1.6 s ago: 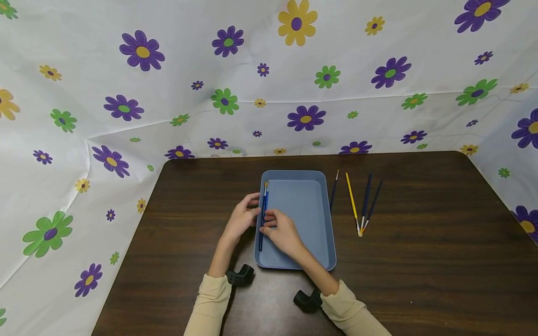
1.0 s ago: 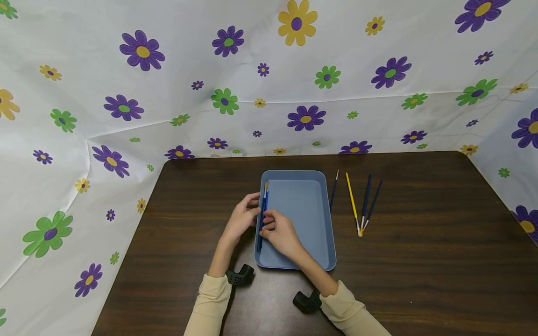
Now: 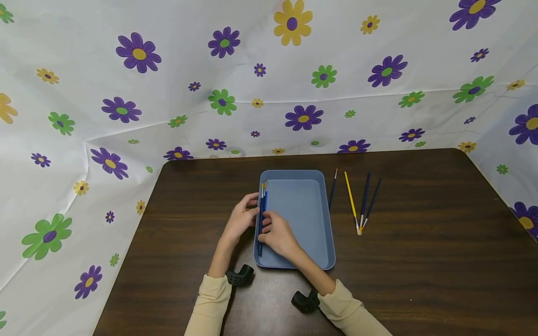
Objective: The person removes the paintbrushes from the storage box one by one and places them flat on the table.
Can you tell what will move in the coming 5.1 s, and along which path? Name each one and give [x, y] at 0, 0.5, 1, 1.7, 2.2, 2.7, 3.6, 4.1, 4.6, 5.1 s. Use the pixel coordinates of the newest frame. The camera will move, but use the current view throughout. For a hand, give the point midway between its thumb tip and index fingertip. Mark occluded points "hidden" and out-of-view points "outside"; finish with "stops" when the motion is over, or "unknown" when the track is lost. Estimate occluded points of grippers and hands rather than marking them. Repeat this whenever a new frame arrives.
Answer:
dark blue paintbrush: [261, 218] [262, 219] [263, 219] [283, 199] [301, 190] [320, 184] [338, 185] [339, 195] stops
right hand: [264, 227] [266, 225] [266, 223] [287, 203] [306, 194] [326, 188] [343, 190] [346, 200] stops

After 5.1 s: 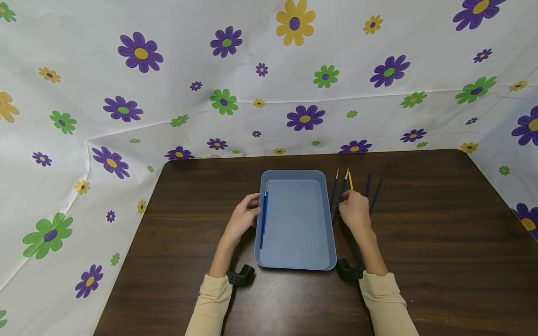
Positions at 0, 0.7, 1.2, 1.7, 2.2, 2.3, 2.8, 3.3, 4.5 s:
right hand: [350, 201] [349, 198] [349, 196] [346, 192] [339, 193] [337, 193] [323, 195] [299, 206] [278, 216]

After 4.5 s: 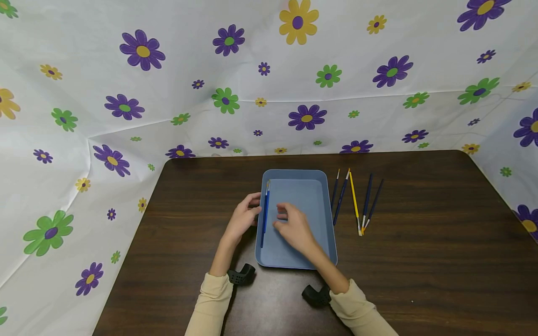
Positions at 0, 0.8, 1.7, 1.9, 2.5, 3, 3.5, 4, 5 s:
slim navy paintbrush: [264, 216] [264, 216] [263, 217] [263, 217] [262, 219] [262, 221] [262, 221] [263, 222] [274, 208]
right hand: [279, 216] [267, 221] [265, 224] [266, 225] [265, 229] [266, 230] [266, 229] [266, 227] [276, 215]

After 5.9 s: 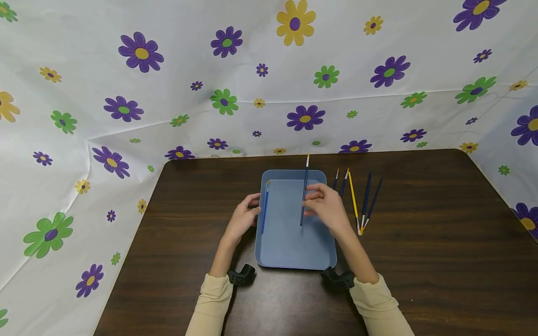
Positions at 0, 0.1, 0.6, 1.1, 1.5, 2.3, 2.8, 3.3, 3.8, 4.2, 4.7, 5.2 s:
slim navy paintbrush: [304, 190] [310, 189] [329, 185] [344, 184] [349, 185] [359, 194] [363, 198] stops
right hand: [308, 196] [313, 194] [334, 188] [348, 187] [354, 190] [364, 198] [368, 203] [370, 203] [370, 200] [367, 198] [355, 194] [343, 193]

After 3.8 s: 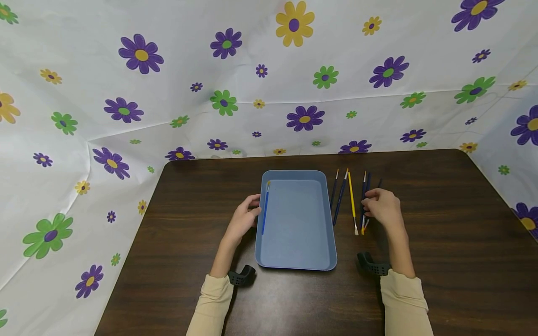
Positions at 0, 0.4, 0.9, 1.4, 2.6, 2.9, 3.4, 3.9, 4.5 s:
right hand: [369, 200] [367, 198] [355, 194] [342, 193] [307, 200] [299, 203] [281, 214] [272, 221] [267, 224]

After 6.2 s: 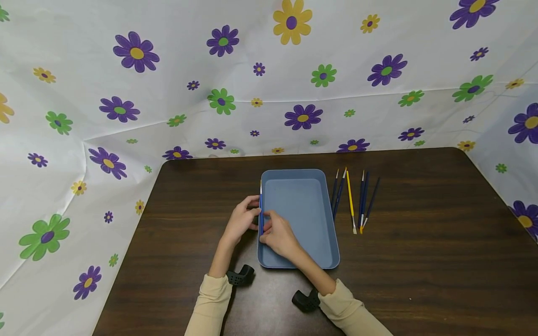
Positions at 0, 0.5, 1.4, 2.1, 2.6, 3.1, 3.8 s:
bright blue paintbrush: [261, 208] [265, 210] [292, 193] [316, 188] [335, 185] [354, 187] [359, 195]
right hand: [266, 227] [269, 225] [293, 209] [318, 201] [336, 198] [355, 200] [362, 207]

